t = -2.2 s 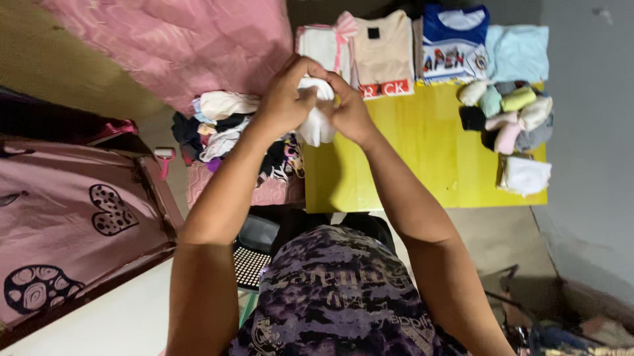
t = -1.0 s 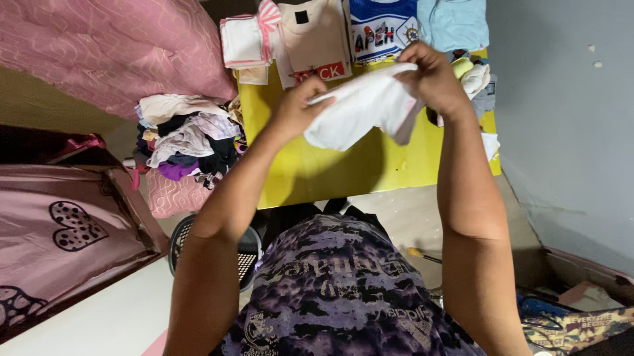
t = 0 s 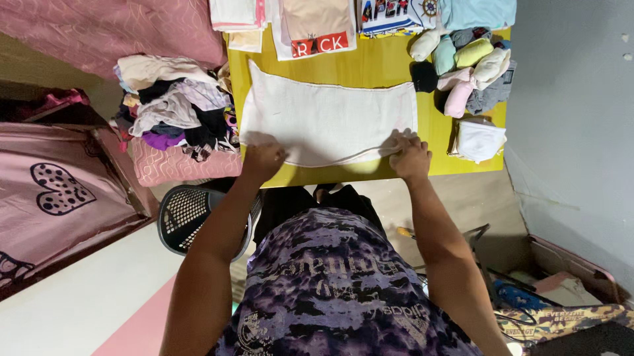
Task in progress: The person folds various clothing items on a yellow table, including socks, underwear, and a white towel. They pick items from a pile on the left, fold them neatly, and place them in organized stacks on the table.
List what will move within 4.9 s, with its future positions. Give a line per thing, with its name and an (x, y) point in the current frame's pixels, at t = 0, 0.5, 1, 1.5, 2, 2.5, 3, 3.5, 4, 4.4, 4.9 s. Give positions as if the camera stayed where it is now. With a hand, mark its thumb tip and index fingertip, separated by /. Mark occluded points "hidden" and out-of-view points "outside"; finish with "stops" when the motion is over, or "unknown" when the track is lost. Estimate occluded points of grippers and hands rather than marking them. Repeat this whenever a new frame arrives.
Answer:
white towel with pink print: (329, 121) (325, 123) (326, 123) (337, 126) (332, 123) (339, 121) (333, 119) (360, 113) (385, 126) (397, 126) (380, 127)
left hand: (286, 155)/(281, 148) (284, 149)/(269, 123) (278, 153)/(261, 127) (260, 153)/(249, 153) (262, 144)/(256, 143) (275, 131)/(271, 130) (253, 71)/(238, 61) (334, 59)/(329, 56) (412, 78)/(406, 77) (418, 95)/(414, 84) (349, 105)/(342, 107)
right hand: (398, 157)/(398, 135) (379, 154)/(376, 131) (411, 173)/(414, 164) (414, 167)/(420, 168) (365, 167)/(370, 149) (277, 142)/(277, 129) (266, 140)/(261, 130) (352, 147)/(351, 148) (409, 157)/(410, 162) (424, 159)/(432, 157) (413, 121)/(417, 99)

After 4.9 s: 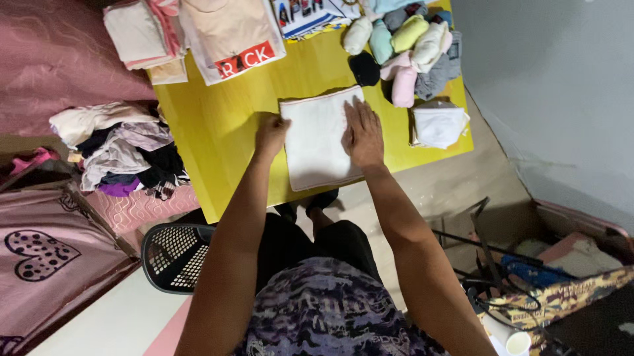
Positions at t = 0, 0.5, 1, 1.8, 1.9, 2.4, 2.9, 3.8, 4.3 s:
white towel with pink print: (321, 139) (314, 137) (317, 134) (307, 137) (308, 133) (306, 137) (305, 140) (324, 127) (311, 125)
left hand: (287, 121)/(283, 123) (280, 116)/(275, 107) (324, 152)/(316, 123) (305, 169)/(290, 122) (308, 173)/(296, 126) (299, 185)/(289, 145) (266, 184)/(266, 179) (279, 127)/(275, 129) (281, 131)/(266, 127)
right hand: (350, 130)/(348, 106) (344, 130)/(345, 105) (342, 128)/(348, 104) (337, 138)/(337, 116) (316, 143)/(309, 122) (338, 149)/(331, 129) (355, 183)/(341, 167) (367, 118)/(368, 119) (314, 141)/(317, 116)

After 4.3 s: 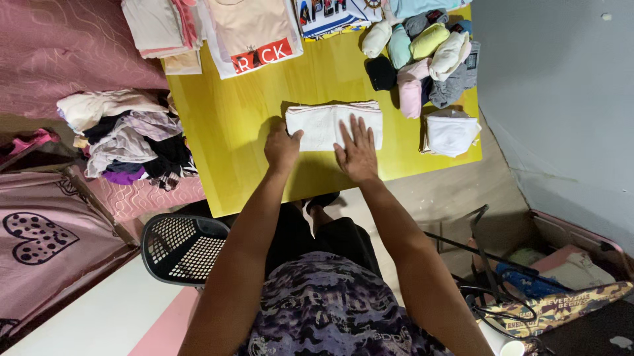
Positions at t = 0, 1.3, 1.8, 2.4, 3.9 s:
white towel with pink print: (334, 127) (308, 130) (291, 135) (326, 134) (269, 133)
left hand: (302, 130)/(287, 125) (272, 132)/(266, 129) (261, 140)/(259, 135) (319, 153)/(319, 134) (251, 133)/(256, 118)
right hand: (337, 143)/(343, 118) (327, 153)/(328, 130) (293, 150)/(291, 126) (336, 135)/(335, 128) (274, 130)/(274, 115)

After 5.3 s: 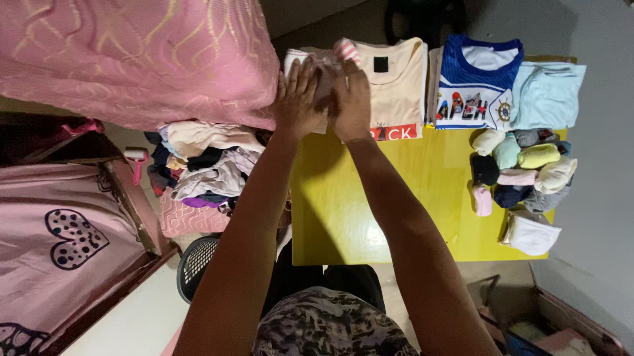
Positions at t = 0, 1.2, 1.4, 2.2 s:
white towel with pink print: (315, 84) (306, 106) stops
left hand: (327, 103)/(316, 68) (218, 194)/(215, 187) (204, 211)/(200, 204) (292, 181)/(295, 176)
right hand: (333, 92)/(334, 65) (294, 193)/(288, 170) (278, 208)/(270, 187) (304, 223)/(296, 204)

